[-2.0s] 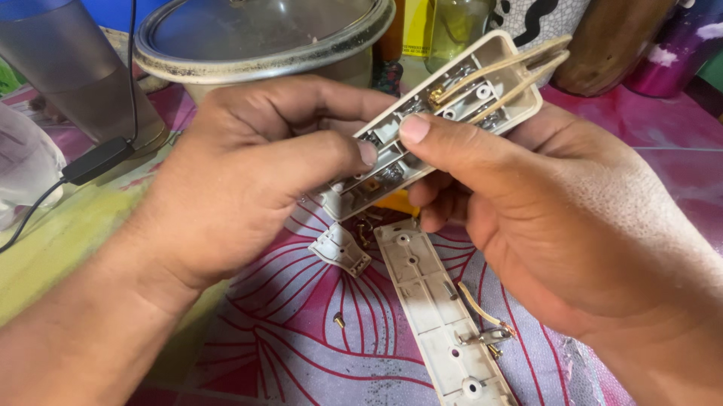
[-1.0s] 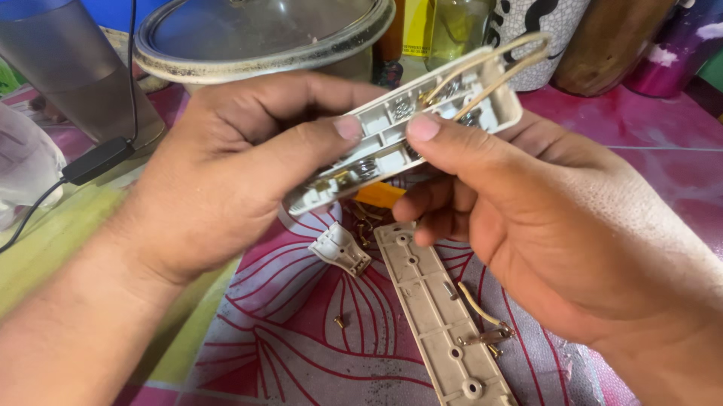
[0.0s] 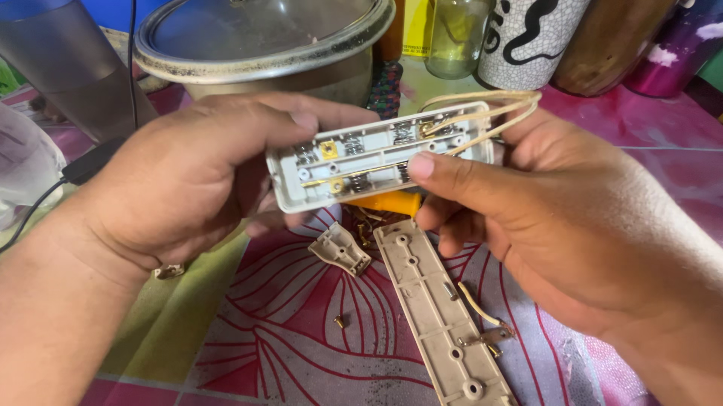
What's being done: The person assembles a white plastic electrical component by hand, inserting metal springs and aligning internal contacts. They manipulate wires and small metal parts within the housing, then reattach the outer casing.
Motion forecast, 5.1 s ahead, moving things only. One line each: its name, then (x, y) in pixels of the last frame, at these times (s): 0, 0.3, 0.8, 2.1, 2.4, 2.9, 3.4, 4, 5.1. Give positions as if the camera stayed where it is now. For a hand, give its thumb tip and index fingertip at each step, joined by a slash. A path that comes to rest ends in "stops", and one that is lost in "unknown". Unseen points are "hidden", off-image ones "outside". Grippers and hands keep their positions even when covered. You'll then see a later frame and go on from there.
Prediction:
white power strip housing with wires: (382, 158) (389, 156) (392, 147) (414, 143) (422, 140) (433, 131) (440, 130) (435, 127) (402, 152)
small metal coil spring: hidden hidden hidden (295, 185) (303, 182) (309, 158) (339, 159) (351, 184) (344, 154)
left hand: (290, 123)/(351, 131) (310, 135)/(365, 125) (312, 108)/(358, 127) (288, 203)/(289, 192) (284, 199)/(278, 189) (286, 185)/(295, 156) (329, 187)/(331, 151) (334, 209)/(345, 172) (352, 182)/(334, 150)
right hand: (437, 165)/(413, 154) (437, 156)/(424, 141) (439, 156)/(423, 138) (463, 136)/(452, 110) (474, 131)/(468, 110) (486, 122)/(476, 113) (494, 119)/(479, 105) (500, 118)/(482, 93) (451, 257)/(526, 276)

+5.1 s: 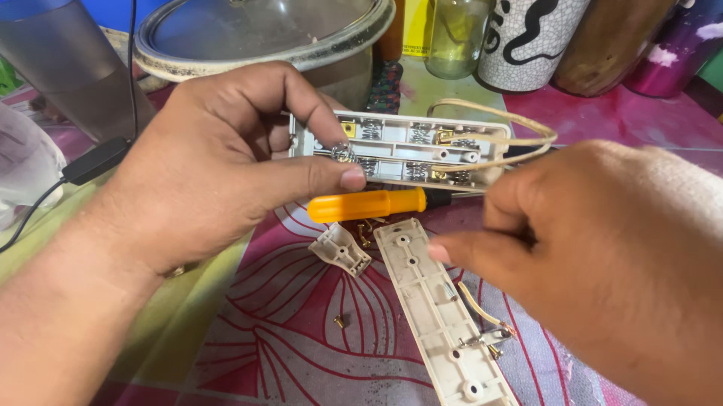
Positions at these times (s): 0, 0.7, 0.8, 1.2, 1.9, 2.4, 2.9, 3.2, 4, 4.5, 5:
white power strip housing with wires: (400, 151) (380, 175) (391, 175) (397, 161) (405, 164) (405, 166) (378, 144) stops
small metal coil spring: (342, 153) (356, 167) (363, 162) (385, 159) (380, 170) (376, 168) (382, 167) (380, 169) (393, 150) (398, 151) (391, 164)
left hand: (350, 181)/(332, 149) (360, 195)/(351, 160) (361, 189)/(359, 153) (357, 184)/(386, 139) (346, 193)/(383, 107) (362, 193)/(383, 106) (388, 195)/(396, 112) (379, 200)/(394, 111) (378, 195)/(398, 101) (378, 190)/(390, 97) (378, 193)/(390, 102)
right hand: (449, 255)/(524, 274) (384, 213)/(349, 131) (384, 202)/(370, 135) (404, 186)/(405, 139) (382, 206)/(391, 153) (388, 203)/(397, 151) (399, 190)/(407, 168) (392, 196)/(404, 165) (398, 179)/(413, 143) (400, 182)/(413, 144) (402, 190)/(406, 154)

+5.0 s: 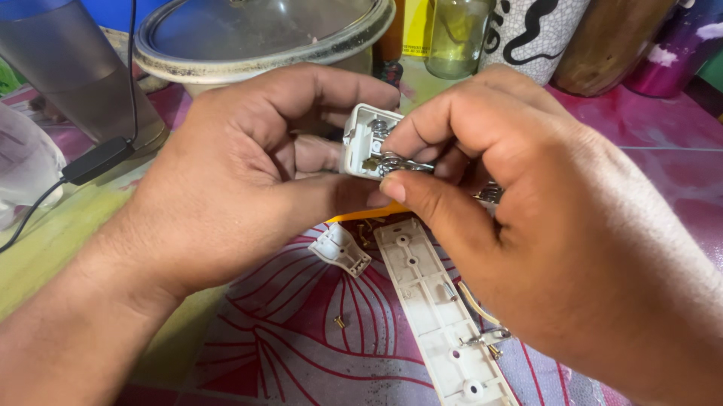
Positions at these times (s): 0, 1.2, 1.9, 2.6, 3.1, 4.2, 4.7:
white power strip housing with wires: (377, 142) (379, 146) (381, 146) (381, 152) (377, 149) (378, 154) (384, 159)
small metal coil spring: (390, 164) (387, 168) (390, 167) (385, 179) (378, 180) (379, 177) (380, 182)
left hand: (377, 193)/(389, 102) (379, 199)/(398, 105) (384, 199)/(402, 104) (378, 204)/(400, 115) (371, 196)/(392, 115) (361, 198)/(392, 117) (373, 207)/(398, 124)
right hand: (401, 190)/(405, 154) (400, 195)/(396, 154) (399, 188)/(387, 173) (387, 205)/(391, 184) (393, 206)/(393, 184) (409, 177)/(405, 182) (403, 181)/(410, 178)

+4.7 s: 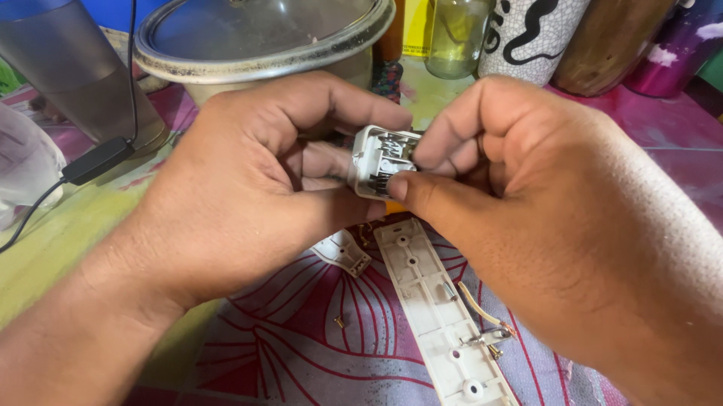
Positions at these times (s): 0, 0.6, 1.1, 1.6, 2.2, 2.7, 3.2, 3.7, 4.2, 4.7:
white power strip housing with wires: (385, 160) (386, 158) (385, 159) (384, 159) (384, 153) (399, 141) (394, 121) (392, 119) (384, 142) (425, 144)
small metal coil spring: (382, 184) (384, 178) (381, 181) (381, 182) (382, 174) (375, 162) (371, 146) (367, 143) (378, 165) (360, 150)
left hand: (374, 209)/(400, 125) (378, 205)/(400, 120) (378, 205)/(396, 129) (380, 207)/(398, 129) (376, 201)/(402, 116) (365, 184)/(380, 97) (359, 172)/(367, 73) (360, 172)/(361, 81) (377, 191)/(386, 102) (336, 166)/(362, 75)
right hand: (405, 183)/(412, 180) (415, 180)/(419, 182) (410, 183)/(428, 178) (415, 187)/(423, 187) (420, 171)/(431, 171) (405, 193)/(419, 152) (400, 173)/(410, 145) (394, 161)/(403, 148) (411, 195)/(418, 159) (434, 183)/(432, 100)

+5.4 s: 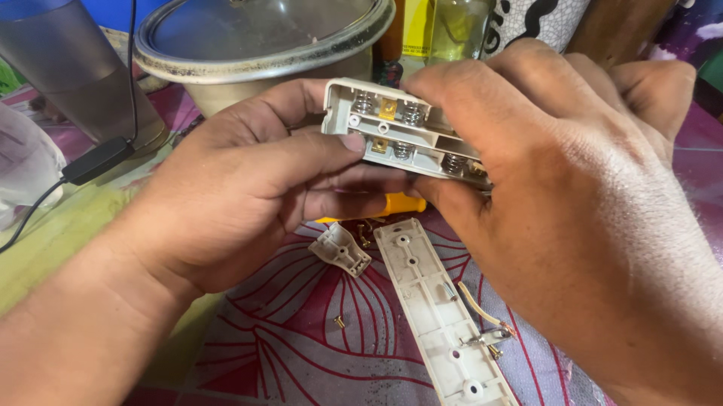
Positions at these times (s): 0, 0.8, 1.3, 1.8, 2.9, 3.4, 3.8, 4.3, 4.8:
white power strip housing with wires: (418, 136) (393, 146) (358, 112) (359, 97) (354, 115) (383, 118) (378, 120) stops
left hand: (349, 132)/(383, 114) (314, 144)/(345, 148) (260, 145)/(289, 129) (266, 135)/(293, 107) (257, 134)/(292, 98) (298, 170)/(318, 109) (282, 162)/(314, 129) (275, 161)/(306, 126) (274, 155)/(308, 134)
right hand: (427, 184)/(424, 80) (431, 194)/(407, 90) (453, 183)/(467, 190) (434, 116)/(399, 115) (433, 138)/(404, 150) (430, 148)/(414, 160) (415, 147)/(386, 146) (416, 146)/(376, 153) (412, 152)/(381, 174)

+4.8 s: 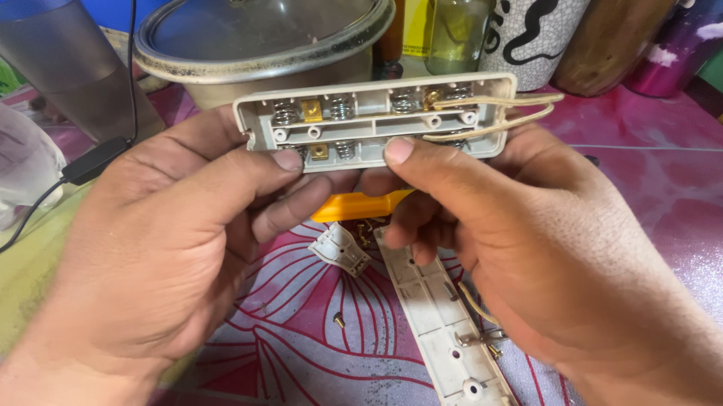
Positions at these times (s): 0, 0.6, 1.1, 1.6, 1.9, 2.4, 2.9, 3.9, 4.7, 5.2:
white power strip housing with wires: (377, 124) (373, 127) (365, 123) (340, 143) (347, 138) (346, 144) (349, 145) (353, 156) (350, 163) (347, 151)
small metal coil spring: (293, 149) (294, 155) hidden hidden hidden (268, 174) hidden hidden hidden hidden
left hand: (273, 157)/(308, 136) (275, 161)/(306, 135) (300, 168)/(309, 107) (304, 174)/(303, 111) (304, 177)/(304, 105) (314, 184)/(292, 71) (294, 157)/(307, 95) (298, 163)/(310, 113) (298, 168)/(306, 127) (287, 156)/(304, 116)
right hand: (413, 154)/(382, 176) (407, 160)/(374, 183) (407, 155)/(375, 165) (375, 170)/(348, 200) (383, 174)/(355, 184) (383, 178)/(355, 185) (383, 166)/(351, 191) (388, 159)/(369, 171) (390, 160)/(367, 178) (390, 160)/(368, 193)

